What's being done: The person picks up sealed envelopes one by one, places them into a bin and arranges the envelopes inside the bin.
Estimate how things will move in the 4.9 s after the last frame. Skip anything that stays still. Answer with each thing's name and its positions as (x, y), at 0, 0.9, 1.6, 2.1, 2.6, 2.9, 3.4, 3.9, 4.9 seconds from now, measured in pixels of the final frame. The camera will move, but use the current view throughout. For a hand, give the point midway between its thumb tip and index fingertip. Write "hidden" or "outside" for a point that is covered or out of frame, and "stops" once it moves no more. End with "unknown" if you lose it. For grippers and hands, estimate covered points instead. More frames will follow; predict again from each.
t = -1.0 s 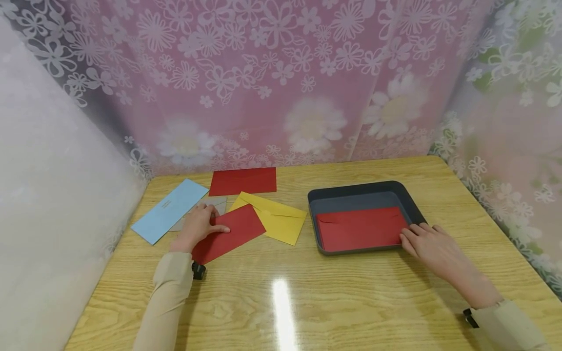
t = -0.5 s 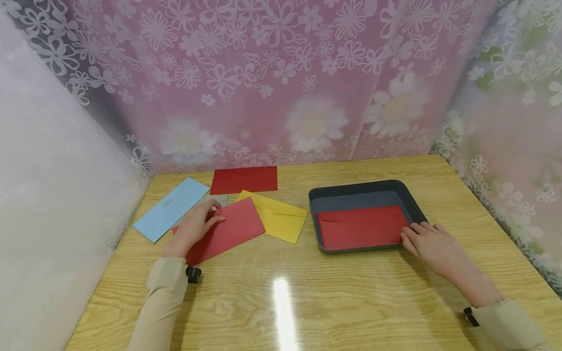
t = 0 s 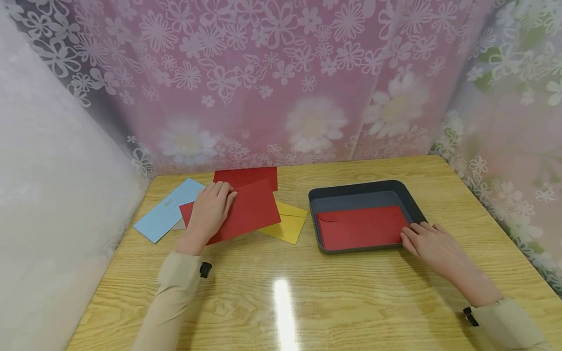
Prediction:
red envelope: (232, 212) (327, 196) (362, 215) (361, 226) stops
yellow envelope: (280, 222) (280, 222) (280, 222) (280, 222) (280, 222) (280, 222) (269, 217) (271, 225) (262, 210)
left hand: (241, 195) (333, 176) (367, 197) (357, 211) (329, 186) (302, 184) (281, 204) (277, 215) (273, 193)

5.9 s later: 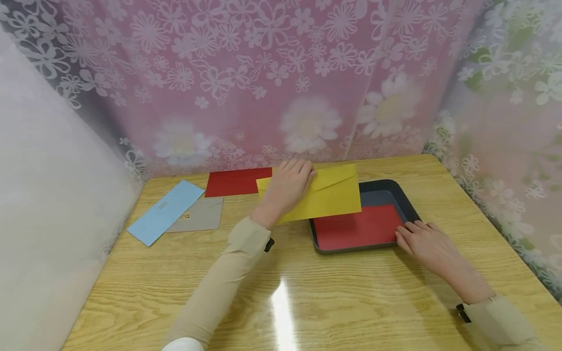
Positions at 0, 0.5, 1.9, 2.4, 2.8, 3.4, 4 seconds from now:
yellow envelope: (311, 194) (360, 184) (355, 226) stops
left hand: (318, 172) (350, 170) (324, 188) (268, 186) (225, 197) (205, 215) (209, 224)

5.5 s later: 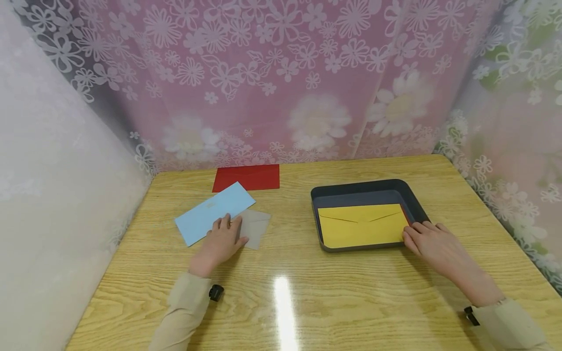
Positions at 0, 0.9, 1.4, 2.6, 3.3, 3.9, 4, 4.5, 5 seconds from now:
light blue envelope: (215, 213) (240, 210) (248, 211) (254, 214) (252, 220) (251, 221) (251, 223) (250, 222) (255, 212)
gray envelope with gold emblem: (233, 226) (256, 229) (263, 232) stops
left hand: (249, 227) (272, 230) (279, 232) (258, 210) (252, 218) (248, 220) (247, 222) (245, 221) (246, 198)

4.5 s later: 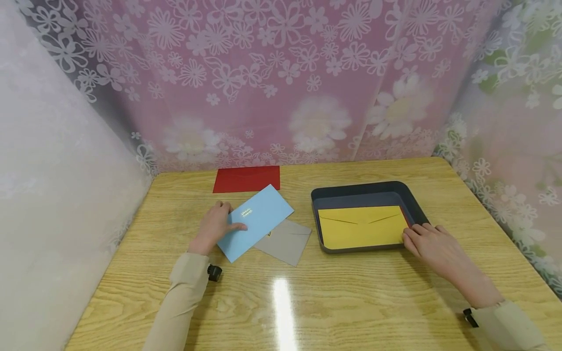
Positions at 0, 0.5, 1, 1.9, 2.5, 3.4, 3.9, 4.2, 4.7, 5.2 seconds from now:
light blue envelope: (251, 222) (256, 213) (274, 212) (361, 197) (371, 222) (367, 227) stops
left hand: (245, 221) (247, 199) (263, 194) (338, 182) (356, 204) (333, 194) (296, 199) (281, 216) (274, 221) (271, 225)

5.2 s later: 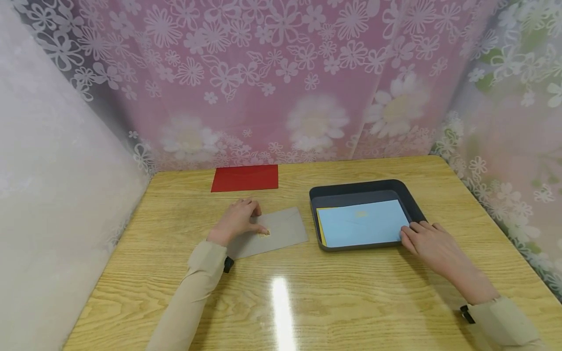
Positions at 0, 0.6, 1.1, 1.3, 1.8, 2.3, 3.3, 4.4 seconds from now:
gray envelope with gold emblem: (265, 233) (265, 237) (266, 224) (267, 219) (272, 211) (293, 199) (361, 213) (361, 223)
left hand: (270, 224) (269, 229) (271, 204) (272, 198) (279, 188) (297, 177) (359, 192) (316, 185)

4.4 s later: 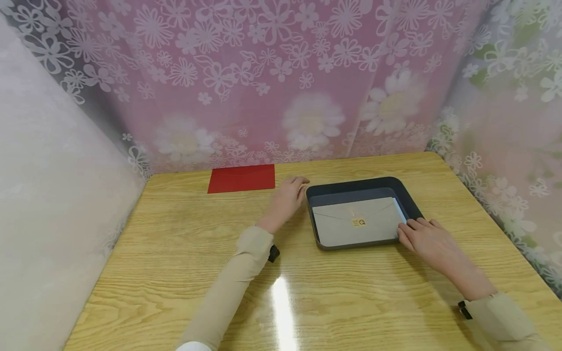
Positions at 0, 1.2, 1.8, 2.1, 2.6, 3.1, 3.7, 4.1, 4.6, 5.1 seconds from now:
red envelope: (241, 178) (242, 180) (247, 192) (251, 197) (258, 205) (261, 213) (262, 212) (261, 216) (261, 223) (255, 206)
left hand: (313, 184) (268, 196) (276, 209) (281, 215) (288, 225) (290, 237) (266, 203) (260, 210) (259, 217) (255, 193)

